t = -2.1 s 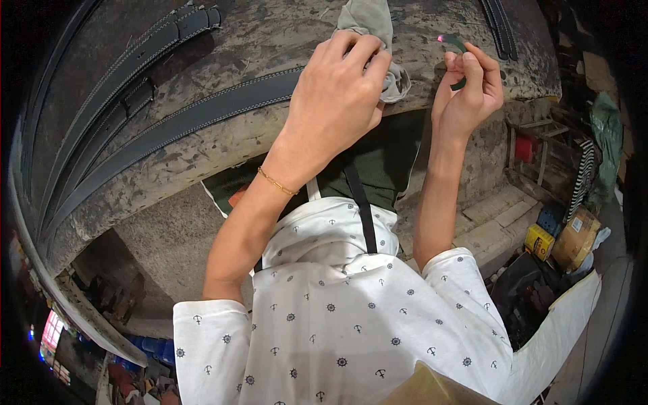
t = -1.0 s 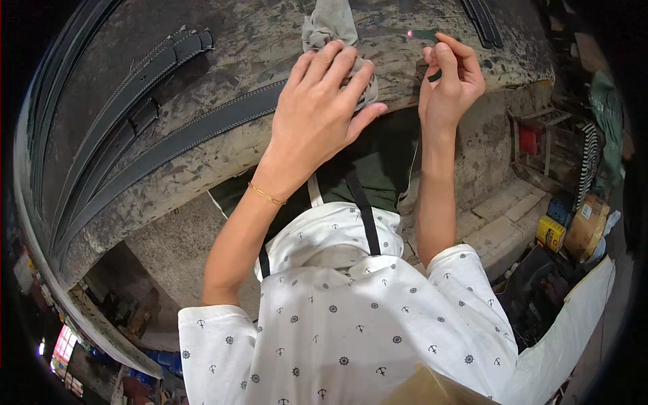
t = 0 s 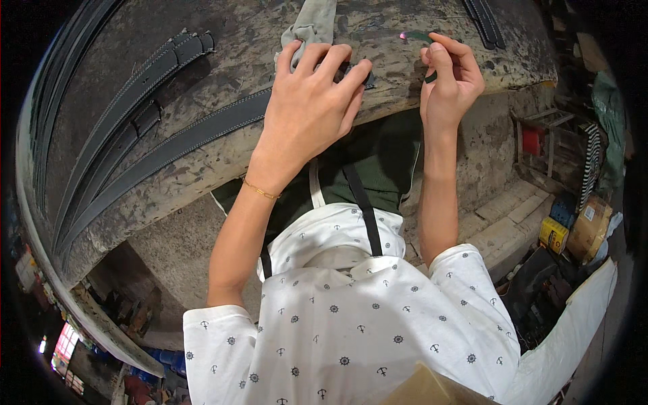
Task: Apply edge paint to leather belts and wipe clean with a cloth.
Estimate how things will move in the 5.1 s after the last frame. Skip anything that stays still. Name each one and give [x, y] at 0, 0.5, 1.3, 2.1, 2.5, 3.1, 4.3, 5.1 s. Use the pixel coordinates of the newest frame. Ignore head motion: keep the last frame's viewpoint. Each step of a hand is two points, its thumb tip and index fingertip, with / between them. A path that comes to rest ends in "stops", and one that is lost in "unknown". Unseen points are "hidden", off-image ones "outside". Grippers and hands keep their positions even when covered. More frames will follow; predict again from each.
grey cloth: [311, 29] [312, 30] [306, 42] [315, 56] [323, 40] [318, 32] [310, 20] [310, 20]
curved green incense piece with glowing tip: [421, 36] [422, 36] [435, 44] [459, 114] [487, 91] [490, 91] [496, 84] [419, 45]
left hand: [354, 86]/[365, 64] [356, 86]/[362, 68] [358, 95]/[356, 86] [322, 93]/[298, 80] [321, 76]/[320, 41] [319, 69]/[318, 38] [371, 93]/[364, 79] [363, 100]/[362, 90]
right hand: [433, 42]/[431, 33] [434, 42]/[432, 33] [446, 52]/[444, 41] [467, 94]/[474, 105] [470, 98]/[483, 89] [481, 95]/[485, 89] [497, 96]/[499, 81] [428, 56]/[428, 41]

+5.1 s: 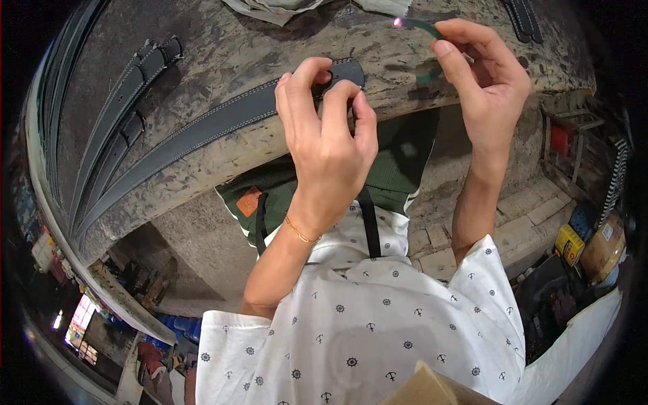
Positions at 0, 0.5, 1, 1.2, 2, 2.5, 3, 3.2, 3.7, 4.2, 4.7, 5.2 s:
grey cloth: [283, 8] [283, 8] [283, 8] [283, 8] [283, 8] [283, 8] [283, 8] [283, 8] [283, 8] outside outside outside
curved green incense piece with glowing tip: [429, 29] [427, 40] [411, 46] [397, 53] [378, 78] [376, 80] [406, 48] [409, 49] [388, 77] [414, 88] [410, 90] [407, 89]
left hand: [357, 98]/[353, 89] [365, 98]/[356, 86] [356, 101]/[353, 92] [354, 102]/[353, 91] [351, 105]/[353, 91] [350, 105]/[353, 93] [306, 104]/[289, 99] [365, 101]/[343, 99] outside outside outside outside
right hand: [441, 45]/[441, 26] [441, 53]/[438, 36] [429, 58]/[424, 41] [417, 59]/[408, 45] [398, 83]/[394, 73] [397, 84]/[393, 73] [419, 56]/[415, 44] [422, 54]/[417, 41] [409, 78]/[403, 71] [422, 101]/[433, 101] [418, 104]/[428, 106] [414, 102]/[423, 104]

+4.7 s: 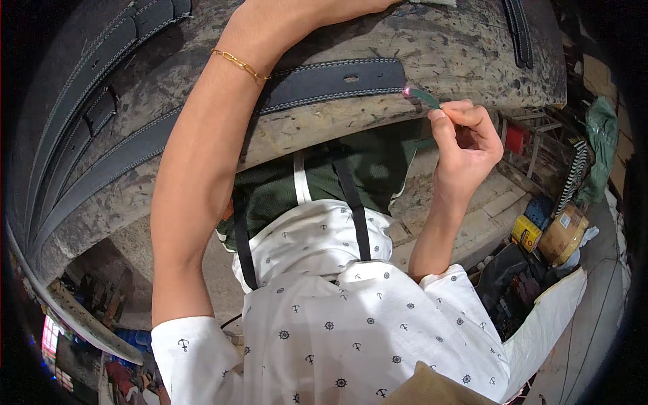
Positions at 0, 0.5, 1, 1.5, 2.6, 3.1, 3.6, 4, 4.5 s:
grey cloth: [430, 2] [430, 2] [430, 1] outside outside outside [393, 24] [359, 51] [361, 50]
curved green incense piece with glowing tip: [426, 97] [425, 96] [425, 94] [434, 86] [426, 82] [425, 81] [509, 60] [508, 53] [506, 55]
left hand: outside outside outside outside outside outside outside [373, 102]/[408, 86] [376, 103]/[392, 86]
right hand: [432, 111]/[443, 115] [429, 109]/[440, 113] [429, 108]/[441, 111] [446, 91]/[450, 77] [437, 86]/[437, 78] [439, 85]/[439, 75] [520, 68]/[519, 58] stops

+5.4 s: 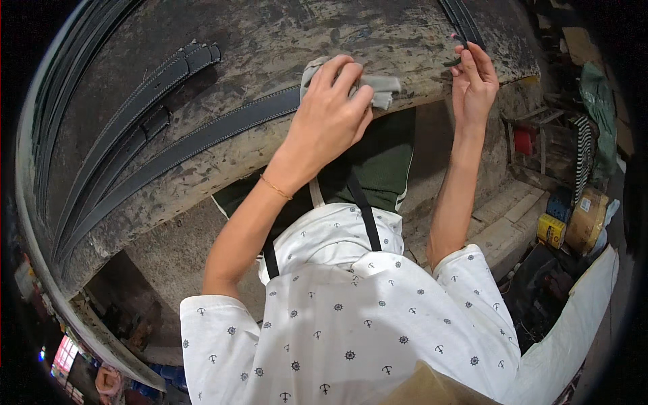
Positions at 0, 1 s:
grey cloth: [349, 83] [258, 77]
left hand: [360, 102]/[360, 90] [336, 106]/[369, 88]

